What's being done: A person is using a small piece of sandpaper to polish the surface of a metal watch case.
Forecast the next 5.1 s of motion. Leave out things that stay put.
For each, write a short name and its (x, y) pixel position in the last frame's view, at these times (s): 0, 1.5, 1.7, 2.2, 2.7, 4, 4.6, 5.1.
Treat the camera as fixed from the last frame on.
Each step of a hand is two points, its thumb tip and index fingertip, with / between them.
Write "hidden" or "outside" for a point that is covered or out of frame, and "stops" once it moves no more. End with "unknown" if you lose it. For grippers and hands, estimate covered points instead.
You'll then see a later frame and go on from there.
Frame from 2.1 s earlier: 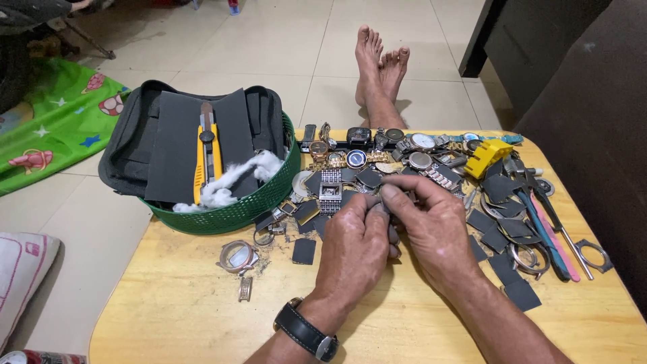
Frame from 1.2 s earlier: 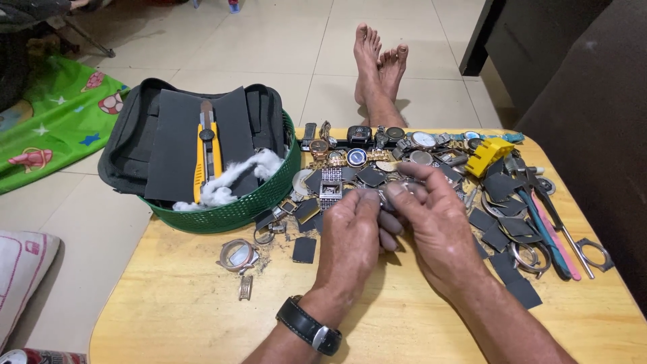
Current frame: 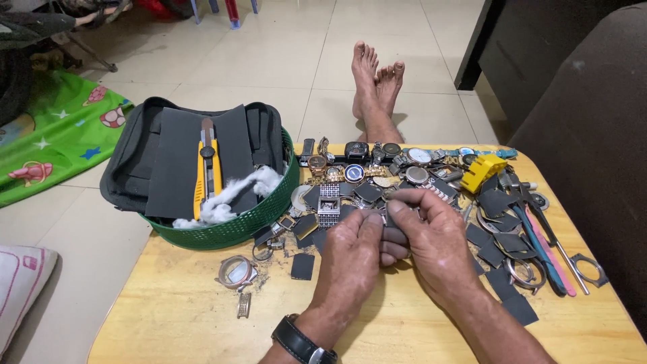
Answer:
silver metal watch part: (385, 215) (403, 222) (390, 218) (386, 206) (400, 222) (382, 225) (388, 220) (376, 223)
small dark sandpaper piece: (390, 219) (408, 210) (395, 221) (391, 212) (402, 208) (388, 212) (400, 209) (386, 221)
left hand: (380, 221)/(392, 230) (395, 223)/(408, 230) (386, 207)/(400, 227) (385, 217)/(392, 205) (398, 227)/(405, 207) (391, 233)/(394, 225) (387, 234)/(387, 228) (371, 212)/(372, 205)
right hand: (393, 210)/(390, 199) (409, 206)/(425, 183) (396, 214)/(412, 185) (395, 212)/(402, 189) (409, 201)/(417, 190) (398, 210)/(399, 192) (402, 206)/(399, 197) (393, 218)/(387, 203)

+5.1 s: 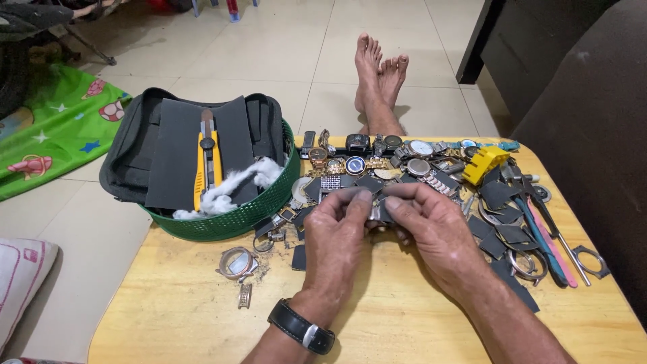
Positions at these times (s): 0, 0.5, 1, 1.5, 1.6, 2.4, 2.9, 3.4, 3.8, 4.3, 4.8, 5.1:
silver metal watch part: (375, 212) (373, 208) (377, 216) (379, 206) (378, 208) (368, 209) (397, 222) (395, 217) (381, 212) (384, 214) (403, 215) (395, 212)
small dark sandpaper piece: (385, 210) (382, 218) (388, 216) (389, 218) (389, 219) (388, 228) (401, 212) (403, 211) (389, 224) (392, 221) (409, 197) (390, 211)
left hand: (370, 201)/(372, 194) (364, 198)/(368, 185) (388, 228)/(389, 208) (375, 216)/(365, 190) (376, 216)/(370, 191) (356, 206)/(353, 182) (388, 222)/(391, 219) (404, 230)/(396, 240) (377, 210)/(385, 205) (380, 210)/(383, 198) (398, 229)/(402, 208) (386, 228)/(391, 222)
right hand: (393, 208)/(386, 193) (383, 199)/(383, 212) (392, 207)/(394, 204) (394, 207)/(393, 195) (394, 207)/(393, 200) (390, 218)/(388, 205) (408, 201)/(407, 190) (409, 203)/(406, 181) (392, 208)/(392, 202) (393, 206)/(397, 180) (415, 190)/(421, 182) (390, 206)/(398, 179)

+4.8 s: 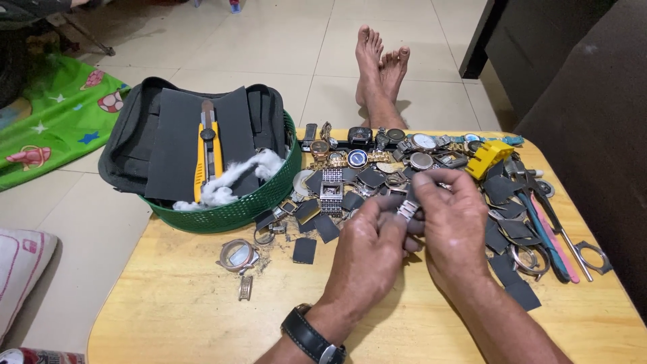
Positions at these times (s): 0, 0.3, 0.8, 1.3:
small dark sandpaper piece: (413, 191) (394, 206) (405, 199) (404, 201)
left hand: (402, 223)/(406, 203) (390, 223)/(394, 217) (399, 224)/(403, 222) (396, 226)/(410, 215)
right hand: (419, 184)/(425, 176) (394, 200)/(402, 173) (410, 187)/(416, 176) (407, 190)/(415, 171)

